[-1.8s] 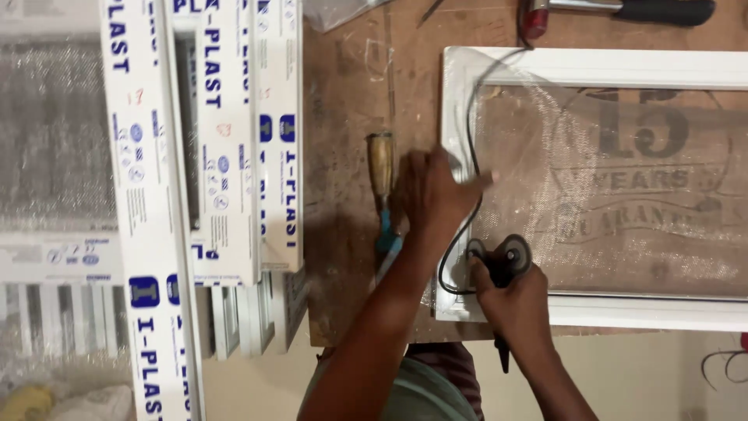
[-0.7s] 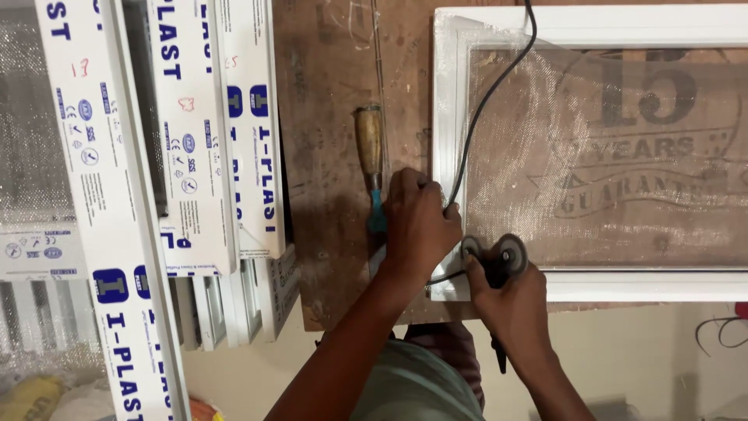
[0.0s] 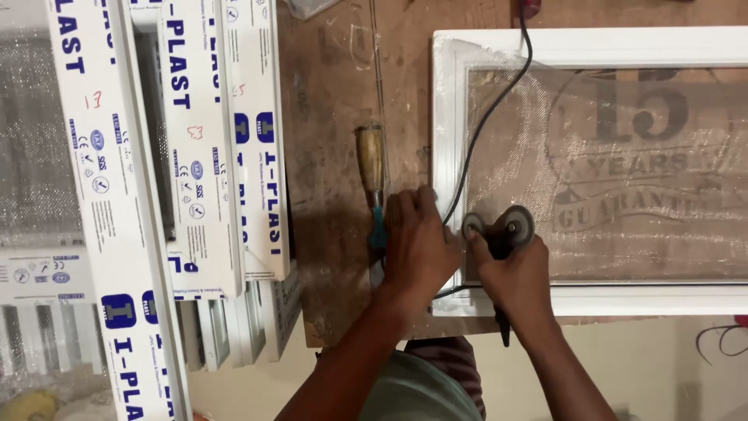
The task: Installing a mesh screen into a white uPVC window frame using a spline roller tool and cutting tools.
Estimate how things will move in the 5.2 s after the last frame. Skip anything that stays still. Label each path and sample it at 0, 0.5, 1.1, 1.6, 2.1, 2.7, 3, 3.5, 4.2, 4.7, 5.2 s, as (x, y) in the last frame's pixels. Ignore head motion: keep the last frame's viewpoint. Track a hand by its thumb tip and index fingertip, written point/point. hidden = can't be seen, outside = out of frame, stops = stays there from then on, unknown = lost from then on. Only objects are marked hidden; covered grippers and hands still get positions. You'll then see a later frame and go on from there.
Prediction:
black two-wheeled spline roller: (500, 246) (503, 249) (502, 243) (615, 292) (518, 302) (509, 297) (506, 273) (506, 242) (508, 212) (508, 178) (505, 176)
black rubber spline cord: (467, 161) (497, 169) (499, 160) stops
left hand: (446, 232)/(431, 204) (465, 207)/(484, 189) (471, 208)/(435, 145) (470, 206)/(433, 144) (468, 206)/(431, 145) (468, 202)/(432, 143) (468, 198)/(432, 138) (463, 192)/(435, 135) (467, 159)/(443, 157) (463, 162)/(442, 158) (467, 105)/(451, 94)
right hand: (471, 236)/(482, 245) (476, 243)/(485, 247) (477, 240)/(482, 246) (569, 276)/(588, 249) (500, 296)/(514, 286) (480, 286)/(492, 277) (480, 260)/(489, 255) (482, 225)/(494, 223) (480, 196)/(493, 200) (480, 170)/(495, 182) (479, 164)/(493, 174)

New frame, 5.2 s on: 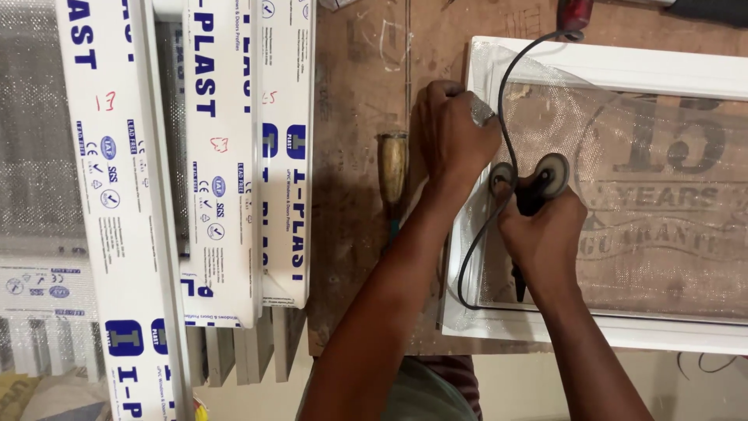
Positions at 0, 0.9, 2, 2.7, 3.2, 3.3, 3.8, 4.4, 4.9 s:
black two-wheeled spline roller: (528, 201) (528, 150) (532, 137) (533, 158) (535, 90) (536, 99) (534, 201) (514, 335) (512, 309)
left hand: (493, 120)/(475, 107) (489, 112)/(467, 99) (498, 73)/(469, 66) (498, 67)/(469, 55) (498, 64)/(463, 49) (497, 66)/(461, 48) (499, 69)/(466, 53) stops
right hand: (502, 187)/(515, 198) (506, 137)/(514, 139) (507, 121)/(515, 125) (502, 146)/(511, 154) (507, 79)/(518, 88) (506, 91)/(518, 102) (503, 194)/(508, 197) (485, 311)/(496, 320) (487, 287)/(500, 292)

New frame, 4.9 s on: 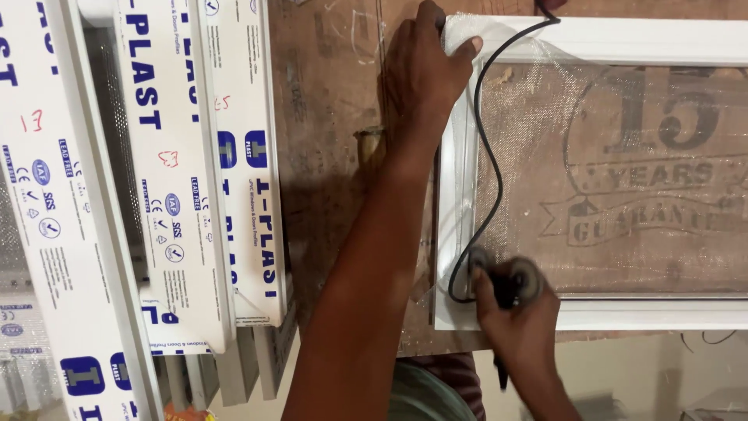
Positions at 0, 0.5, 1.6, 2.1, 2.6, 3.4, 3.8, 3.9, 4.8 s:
black two-wheeled spline roller: (505, 294) (511, 160) (508, 284) (505, 313) (635, 271) (416, 275) (400, 235) stops
black rubber spline cord: (496, 166) (496, 166) (496, 166) (496, 166) (496, 166) (496, 166) (496, 166) (496, 166) (470, 129)
left hand: (477, 40)/(442, 23) (468, 44)/(445, 14) (478, 31)/(450, 4) (483, 32)/(454, 5) (481, 29)/(449, 0) (481, 25)/outside (477, 21)/outside (475, 21)/outside (474, 27)/(443, 3)
right hand: (477, 273)/(491, 277) (483, 146)/(492, 153) (478, 266)/(492, 269) (478, 286)/(490, 295) (609, 242)/(631, 233) (400, 300)/(404, 257) (428, 318)/(433, 283) (443, 304)/(454, 276) outside

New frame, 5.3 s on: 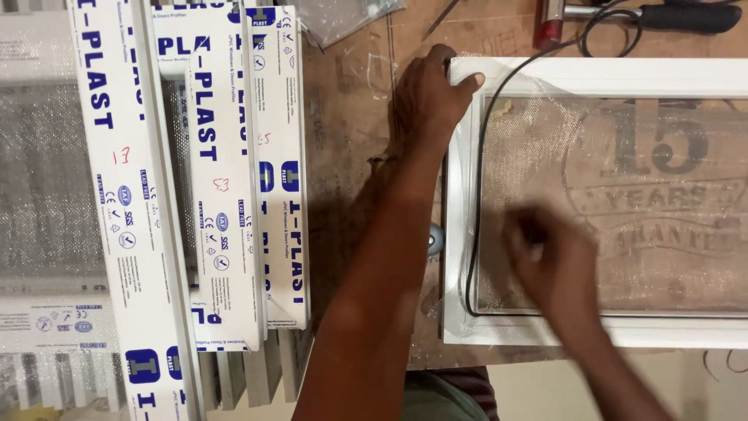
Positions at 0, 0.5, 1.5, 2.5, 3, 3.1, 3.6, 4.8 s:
black rubber spline cord: (479, 175) (489, 172) (487, 169) (492, 165) (488, 160) (489, 160) (501, 155) (516, 104)
left hand: (479, 79)/(452, 58) (482, 77)/(453, 58) (481, 67)/(453, 50) (511, 180)/(470, 112) (480, 263)/(495, 179) (481, 264)/(495, 179) (490, 267)/(494, 166) unknown
right hand: (509, 229)/(511, 218) (486, 304)/(493, 287) (490, 304)/(491, 286) (494, 313)/(494, 295) (498, 314)/(502, 303) (501, 314)/(502, 302) (516, 332)/(512, 302) outside

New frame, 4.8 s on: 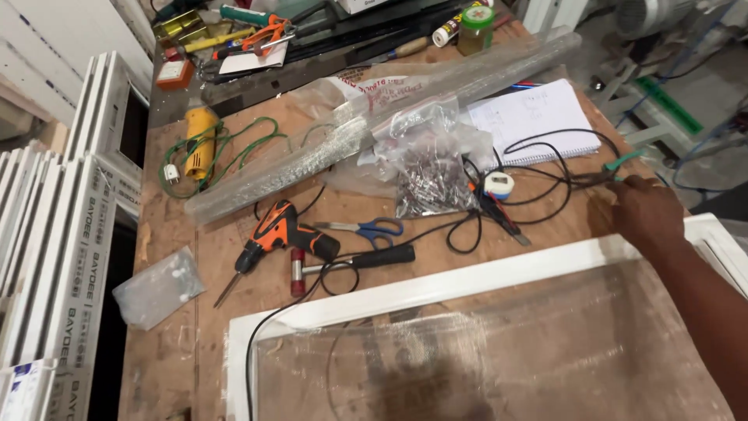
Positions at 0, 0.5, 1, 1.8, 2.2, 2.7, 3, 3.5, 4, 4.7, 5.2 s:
green-handled needle-nose pliers: (619, 166) hidden hidden outside outside outside outside outside outside outside outside
right hand: (603, 203)/(606, 186) (619, 186)/(618, 173) unknown

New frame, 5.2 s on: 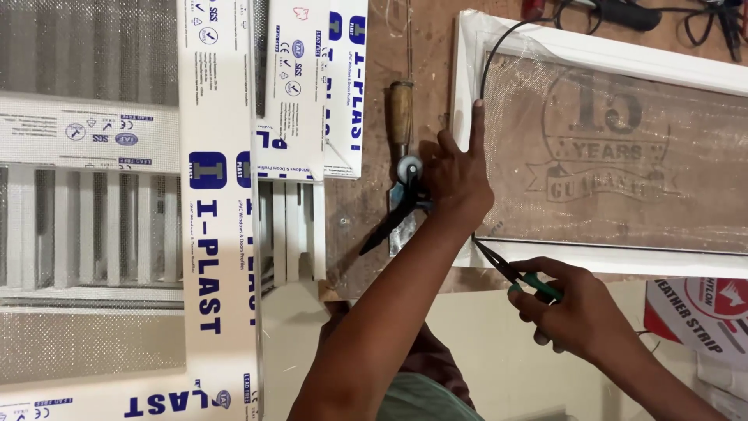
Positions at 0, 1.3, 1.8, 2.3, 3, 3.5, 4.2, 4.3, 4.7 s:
green-handled needle-nose pliers: (520, 280) (432, 86) (517, 275) (512, 301) (511, 299) (509, 300) (517, 280) (515, 276) (507, 265)
left hand: (473, 190)/(473, 100) (458, 193)/(441, 144) (468, 210)/(444, 123) (473, 213)/(448, 128) (475, 214)/(450, 129) (470, 215)/(448, 135) (472, 210)/(453, 134) (472, 210)/(451, 135) (463, 216)/(451, 134)
right hand: (508, 292)/(510, 274) (426, 101)/(432, 74) (518, 289)/(520, 258) (505, 312)/(509, 296) (504, 309)/(507, 297) (503, 310)/(506, 300) (513, 295)/(509, 278) (511, 292)/(509, 275) (509, 285)/(502, 261)

